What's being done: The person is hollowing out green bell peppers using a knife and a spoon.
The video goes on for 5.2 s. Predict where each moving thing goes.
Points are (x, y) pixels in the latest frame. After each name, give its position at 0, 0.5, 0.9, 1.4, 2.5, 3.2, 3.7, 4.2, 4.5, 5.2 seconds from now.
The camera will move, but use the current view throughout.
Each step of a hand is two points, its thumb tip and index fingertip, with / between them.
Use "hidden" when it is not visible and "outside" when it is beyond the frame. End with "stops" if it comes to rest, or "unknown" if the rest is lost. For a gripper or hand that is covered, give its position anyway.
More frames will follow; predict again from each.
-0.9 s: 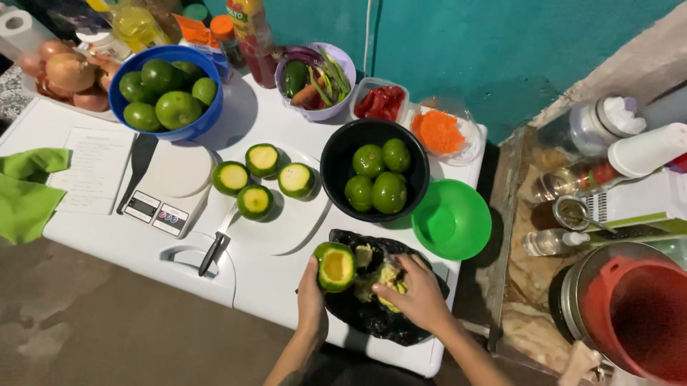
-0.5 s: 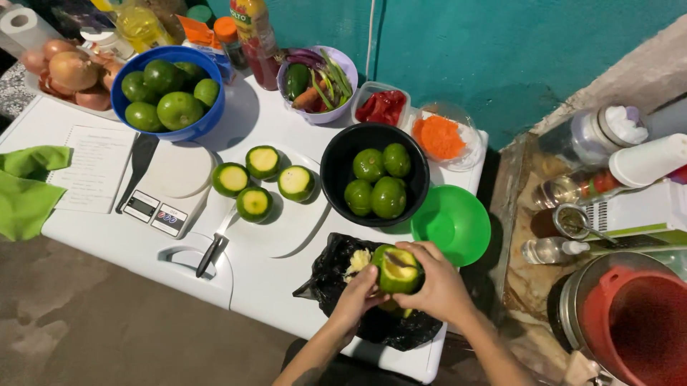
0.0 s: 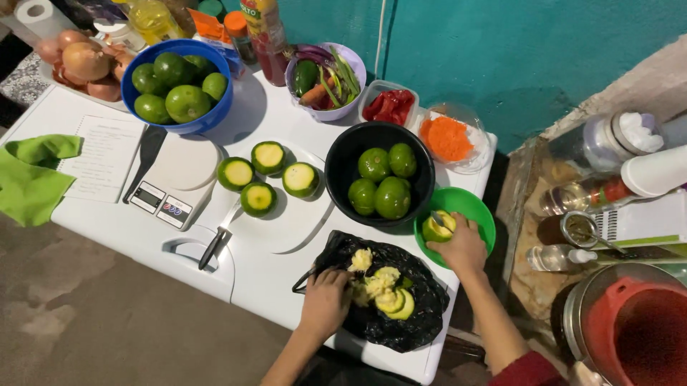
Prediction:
round green squash with cut top: (258, 198) (258, 198) (258, 198) (256, 197) (374, 297) (375, 292) (376, 292) (373, 296) (369, 307) (364, 296)
metal spoon: (439, 220) (385, 301) (396, 285) (385, 282) (390, 258) (387, 276) (385, 277) (383, 278) (382, 294) hidden
black plastic bag with scraps: (381, 292) (365, 292) (364, 288) (351, 289) stops
left hand: (349, 292)/(350, 273) (315, 287)/(320, 253) (338, 292)/(334, 260) (265, 221)/(242, 187) (361, 286)/(374, 276) (359, 269)/(371, 265) (359, 266)/(369, 266) (356, 263)/(380, 279) (365, 268)/(386, 292) (374, 306)/(368, 270)
right hand: (430, 246)/(457, 213) (397, 305)/(403, 307) (402, 311)/(413, 263) (377, 293)/(393, 280) (393, 275)/(387, 275) (400, 296)/(401, 291) (400, 293)/(404, 292) (404, 300)/(401, 292) (398, 305)/(394, 292) (389, 296)/(395, 301)

